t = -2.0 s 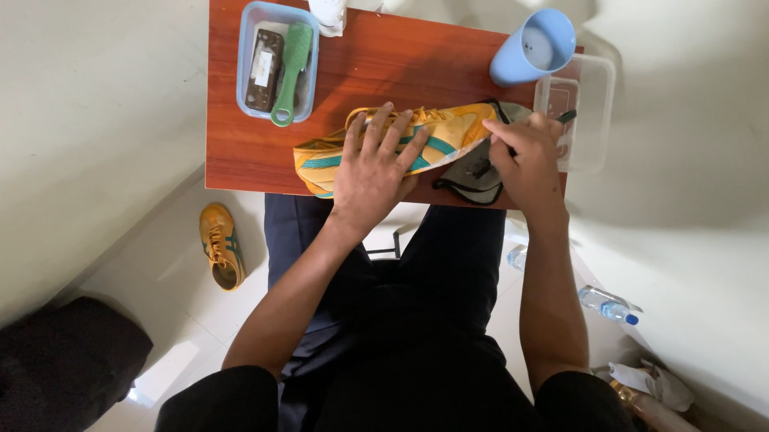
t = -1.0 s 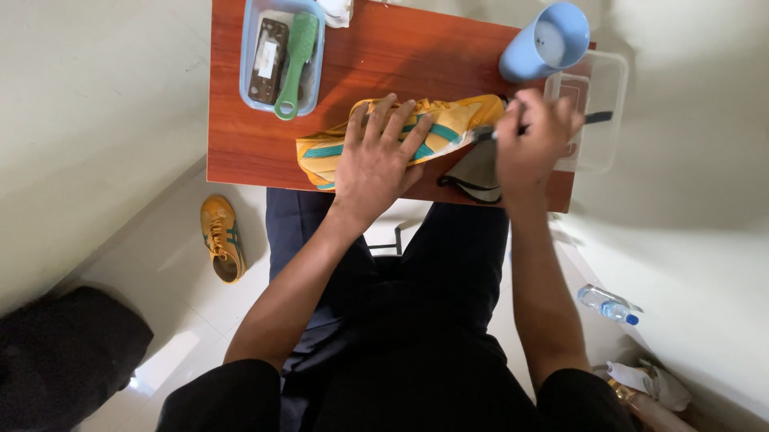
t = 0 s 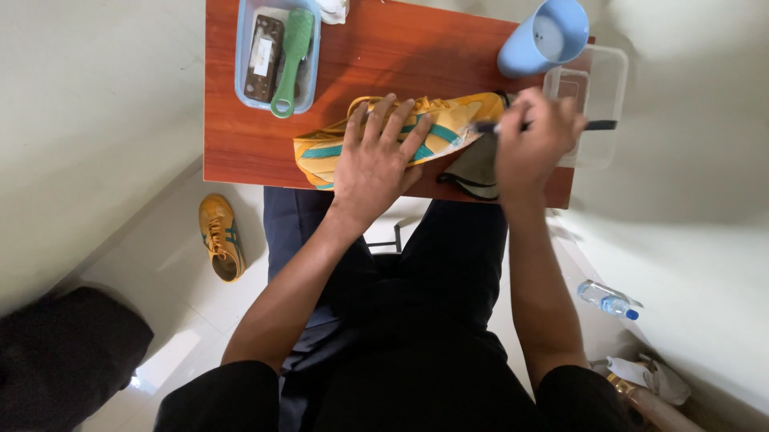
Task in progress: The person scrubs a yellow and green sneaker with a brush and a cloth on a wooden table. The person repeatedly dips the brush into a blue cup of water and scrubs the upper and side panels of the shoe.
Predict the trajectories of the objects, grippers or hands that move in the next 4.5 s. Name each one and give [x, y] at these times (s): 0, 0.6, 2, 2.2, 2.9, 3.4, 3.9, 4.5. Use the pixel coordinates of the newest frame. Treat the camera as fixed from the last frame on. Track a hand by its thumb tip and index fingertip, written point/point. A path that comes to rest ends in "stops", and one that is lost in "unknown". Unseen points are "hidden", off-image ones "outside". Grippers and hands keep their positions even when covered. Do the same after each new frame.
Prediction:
black toothbrush: [544, 126] [552, 124] [510, 131] [542, 119] [515, 122] [520, 120] [513, 120] [536, 118]
right hand: [522, 102]/[517, 107] [538, 99]/[530, 108] [485, 114]/[478, 104] [528, 94]/[525, 83] [490, 106]/[487, 96] [494, 104]/[493, 91] [490, 105]/[483, 91] [517, 96]/[515, 85]

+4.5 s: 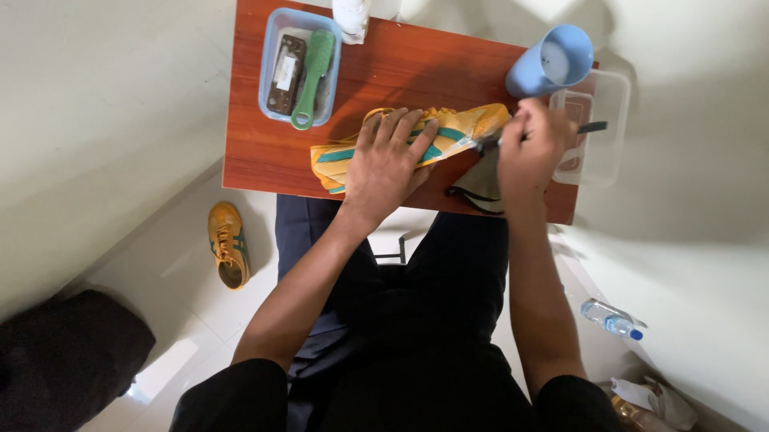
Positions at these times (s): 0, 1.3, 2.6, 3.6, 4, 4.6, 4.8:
black toothbrush: [542, 136] [552, 133] [550, 128] [542, 129] [546, 128] [523, 132] [547, 123]
right hand: [523, 114]/[522, 103] [530, 110]/[528, 101] [537, 104]/[526, 99] [531, 106]/[522, 100] [532, 109]/[519, 103] [504, 117]/[492, 109] [533, 101]/[520, 96]

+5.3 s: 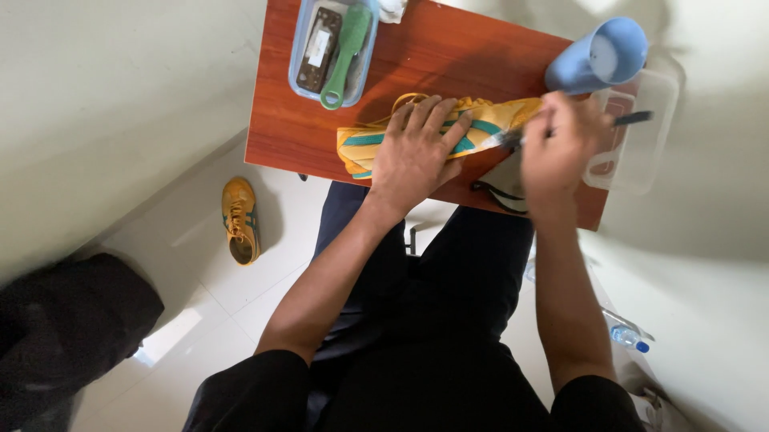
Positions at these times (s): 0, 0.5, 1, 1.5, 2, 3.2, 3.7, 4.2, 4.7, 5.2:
black toothbrush: [576, 127] [553, 139] [553, 139] [558, 134] [547, 135] [678, 73] [648, 47] stops
grey-green cloth with black trim: [508, 178] [508, 178] [508, 178] [508, 178] [508, 178] [581, 148] [552, 147] [558, 157] [493, 176] [463, 172]
left hand: [459, 155]/[469, 116] [458, 157]/[467, 117] [457, 157]/[464, 117] [458, 156]/[464, 117] [455, 157]/[463, 115] [552, 204]/[555, 188] [533, 166]/[553, 156] [533, 170]/[548, 166] [439, 176]/[449, 141] [429, 166]/[444, 120]
right hand: [550, 113]/[551, 98] [529, 120]/[522, 113] [522, 127]/[517, 120] [537, 120]/[535, 106] [518, 121]/[516, 111] [653, 68]/[646, 54] [625, 68]/[612, 38] [506, 225]/[545, 181] [460, 173]/[471, 179] [467, 144]/[471, 166]

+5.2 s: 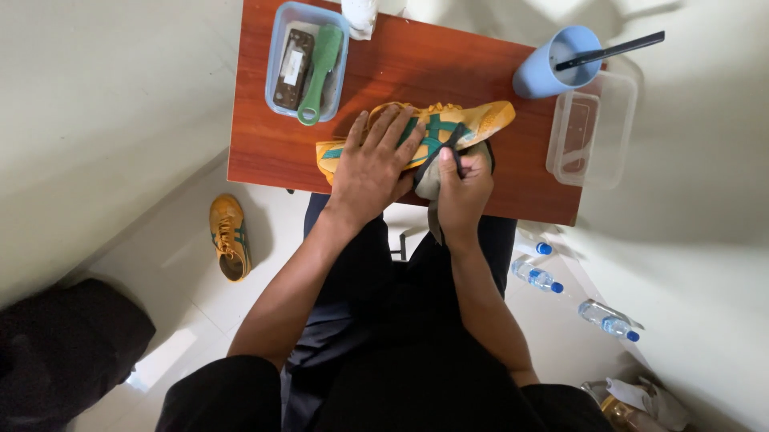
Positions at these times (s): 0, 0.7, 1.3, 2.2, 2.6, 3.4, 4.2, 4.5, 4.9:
yellow and green sneaker: [413, 140] [413, 140] [411, 140] [412, 140] [415, 143] [415, 145] [390, 157] stops
black toothbrush: [608, 53] [608, 53] [608, 53] [608, 53] [608, 53] [610, 60] [596, 143] [533, 171] [546, 160]
grey-green cloth with black trim: [445, 175] [452, 166] [467, 168] [506, 164] [531, 148] stops
left hand: [412, 172]/[422, 127] [405, 166]/[421, 130] [402, 162]/[420, 132] [410, 166]/[423, 129] [447, 161]/[461, 123] [461, 154]/[469, 103] [437, 176]/[447, 144] [454, 180]/[467, 143] [457, 174]/[469, 144]
right hand: [447, 148]/[452, 169] [483, 130]/[480, 154] [515, 115]/[512, 139] [551, 121]/[554, 116] [549, 114]/[554, 111] [583, 60]/[598, 54] [613, 151]/[616, 178] [532, 157]/[539, 182] [537, 140]/[552, 166]

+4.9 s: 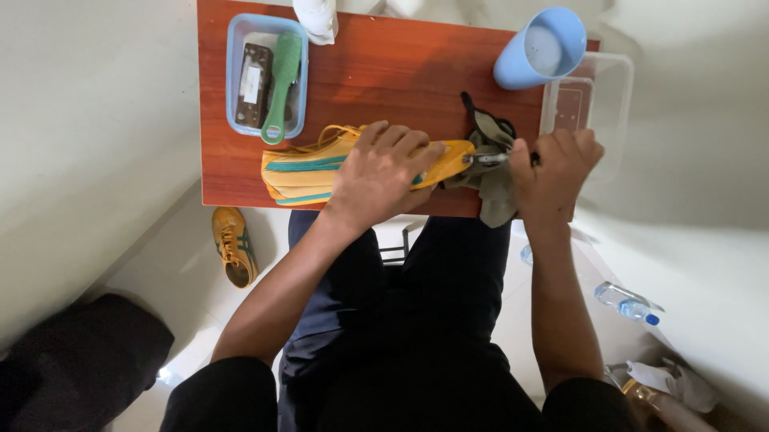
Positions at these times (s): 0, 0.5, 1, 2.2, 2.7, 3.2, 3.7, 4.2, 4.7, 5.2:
black toothbrush: [529, 158] [564, 151] [610, 178] [579, 135] [609, 162] [611, 168] [517, 161] [515, 159] [511, 153] [519, 154]
left hand: [430, 184]/[439, 152] [440, 189]/[454, 138] [545, 179]/[554, 171] [544, 179]/[543, 184] [546, 174]/[545, 183] [554, 195]/[577, 166] [429, 187]/[430, 139] [431, 180]/[433, 142] stops
right hand: [517, 138]/[536, 164] [567, 147]/[562, 153] [615, 192]/[617, 190] [582, 152]/[578, 137] [616, 178]/[604, 166] [612, 169]/[597, 169] [503, 151]/[522, 172] [490, 143]/[506, 170] [492, 136]/[498, 155] [502, 133]/[508, 163]

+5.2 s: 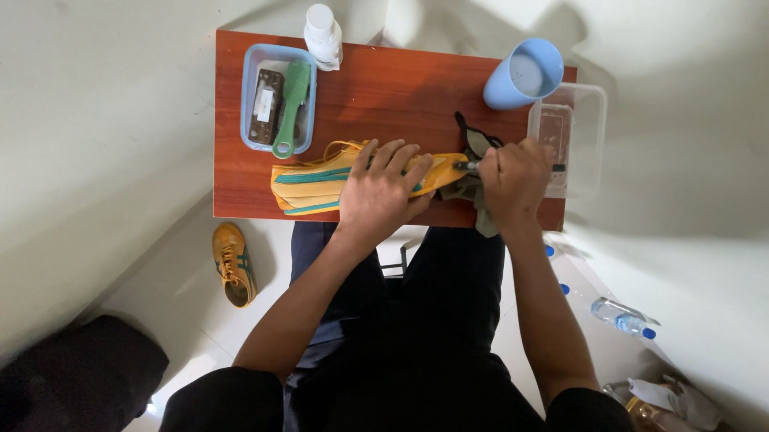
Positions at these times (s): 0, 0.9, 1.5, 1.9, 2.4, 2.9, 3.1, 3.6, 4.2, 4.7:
right hand: [494, 148]/[500, 176] [486, 144]/[492, 182] [490, 146]/[495, 181] [491, 147]/[495, 180] [480, 151]/[486, 183] [485, 143]/[493, 171] [486, 143]/[493, 175] [498, 148]/[502, 177] [479, 147]/[483, 182] [489, 144]/[494, 178]

